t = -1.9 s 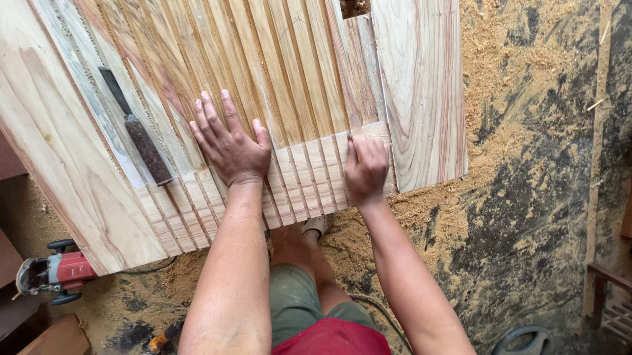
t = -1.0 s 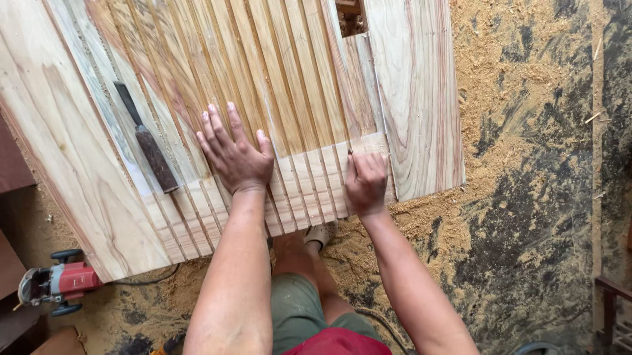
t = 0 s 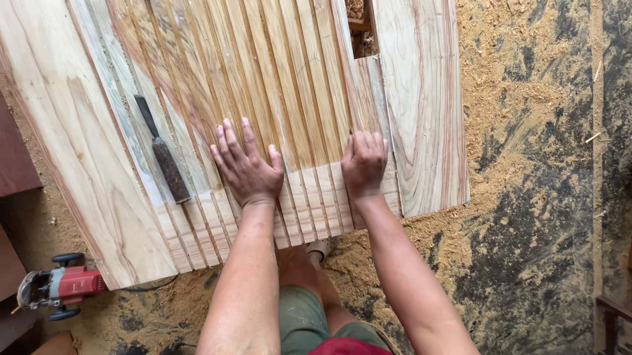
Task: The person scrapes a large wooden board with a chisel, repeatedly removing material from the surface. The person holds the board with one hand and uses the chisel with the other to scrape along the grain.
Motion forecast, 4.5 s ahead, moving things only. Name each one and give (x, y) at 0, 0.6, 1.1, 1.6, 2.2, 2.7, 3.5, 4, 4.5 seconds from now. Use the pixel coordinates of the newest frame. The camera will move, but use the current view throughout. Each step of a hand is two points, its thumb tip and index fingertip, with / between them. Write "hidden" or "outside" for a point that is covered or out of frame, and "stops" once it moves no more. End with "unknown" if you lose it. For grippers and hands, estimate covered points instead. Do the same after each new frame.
thin dark brown scraping tool: (351, 134) (359, 173) (362, 187) (362, 190) (363, 189) (366, 193) (365, 192) (362, 180) (358, 157)
right hand: (354, 146)/(354, 153) (358, 162)/(358, 168) (362, 179)/(362, 185) (363, 197)/(365, 203) (365, 191)/(367, 194) (368, 184)/(369, 186) (366, 180)/(366, 184) (368, 190)/(369, 193) (361, 168)/(360, 170)

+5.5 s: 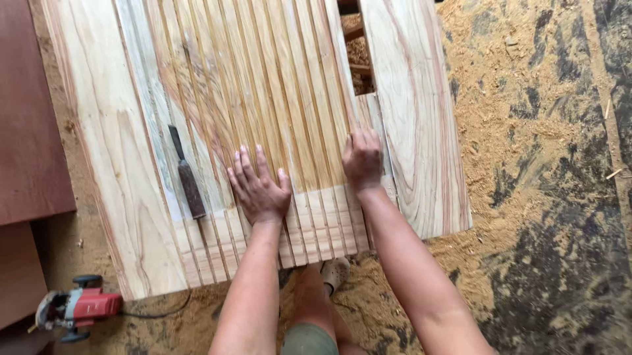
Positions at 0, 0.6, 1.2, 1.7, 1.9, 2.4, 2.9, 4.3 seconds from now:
thin dark brown scraping tool: hidden (354, 166) (358, 144) (357, 127) (357, 121) (360, 123) (361, 132) (364, 146)
left hand: (276, 170)/(254, 144) (277, 166)/(254, 139) (288, 168)/(266, 146) (363, 124)/(356, 119) (363, 125)/(358, 128) (366, 127)/(361, 130) (364, 131)/(360, 132) (366, 140)/(365, 142)
right hand: (350, 142)/(352, 145) (352, 155)/(352, 157) (394, 112)/(408, 98) (389, 108)/(406, 83) (388, 109)/(406, 83) (391, 107)/(408, 81) stops

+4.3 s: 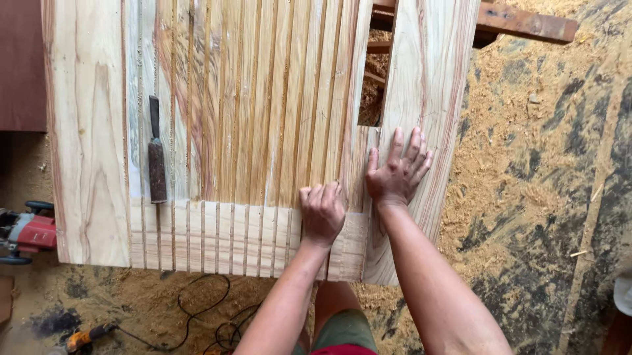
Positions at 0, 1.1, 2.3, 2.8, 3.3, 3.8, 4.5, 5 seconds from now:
thin dark brown scraping tool: (337, 182) (338, 181) (341, 130) (343, 141) (337, 194) (332, 247) (322, 239) (324, 176)
left hand: (339, 180)/(338, 181) (339, 177)/(337, 175) (339, 136)/(339, 139) (339, 149)/(341, 153) (337, 186)/(336, 187) (270, 157)/(234, 139) (260, 159)/(226, 134) (260, 157)/(225, 133)
right hand: (378, 146)/(404, 124) (379, 148)/(404, 126) (377, 150)/(402, 128) (378, 152)/(403, 130) (377, 151)/(403, 128) (378, 151)/(403, 130) (323, 243)/(326, 242) (325, 176)/(328, 174)

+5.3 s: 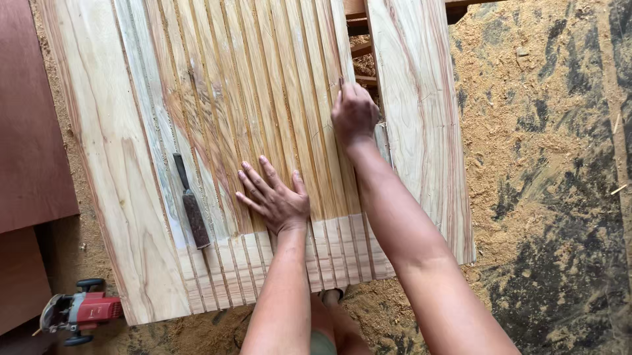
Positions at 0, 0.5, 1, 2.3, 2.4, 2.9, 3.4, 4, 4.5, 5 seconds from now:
thin dark brown scraping tool: (341, 85) (340, 62) (333, 42) (350, 120) (344, 93) (348, 128) (352, 156) (367, 245) (370, 256) (369, 248)
right hand: (344, 100)/(345, 102) (341, 74)/(341, 78) (334, 57)/(336, 60) (351, 127)/(351, 127) (347, 105)/(348, 107) (352, 137)/(352, 141) (356, 164)/(356, 163) (367, 252)/(369, 254) (369, 246)/(369, 249) (368, 245)/(367, 250)

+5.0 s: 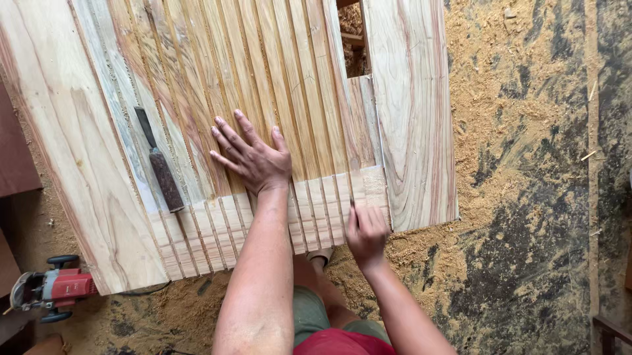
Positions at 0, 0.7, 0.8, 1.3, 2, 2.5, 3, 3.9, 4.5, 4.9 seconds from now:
thin dark brown scraping tool: (353, 206) (347, 171) (351, 199) (343, 170) (355, 232) (353, 210) hidden hidden (353, 232) (344, 223)
right hand: (352, 202)/(350, 207) (349, 181)/(350, 181) (353, 199)/(353, 200) (345, 166)/(345, 162) (353, 230)/(355, 230) (351, 209)/(352, 213) (342, 156)/(346, 145) (327, 61)/(328, 57) (356, 237)/(357, 229) (344, 227)/(345, 223)

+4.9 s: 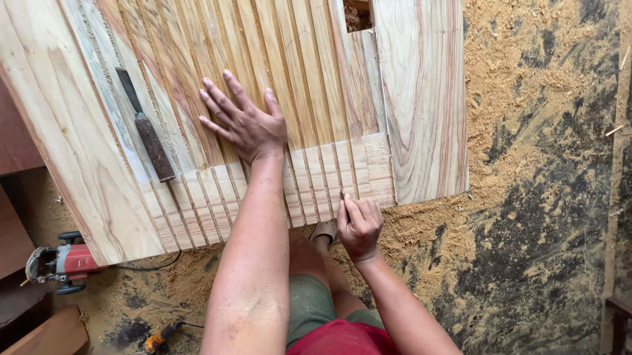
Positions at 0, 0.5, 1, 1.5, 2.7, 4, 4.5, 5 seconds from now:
thin dark brown scraping tool: (343, 196) (341, 196) (344, 189) (337, 176) (331, 164) (320, 134) (328, 136) (320, 113)
left hand: (264, 90)/(221, 72) (264, 94)/(219, 78) (261, 88)/(215, 70) (261, 91)/(213, 74) (256, 80)/(209, 61) (252, 81)/(204, 62) (253, 77)/(204, 57) (258, 85)/(213, 67)
right hand: (343, 200)/(344, 195) (342, 199)/(342, 195) (351, 204)/(353, 196) (336, 174)/(337, 170) (325, 167)/(329, 156) (321, 139)/(320, 129) (325, 146)/(326, 140) (324, 135)/(324, 130)

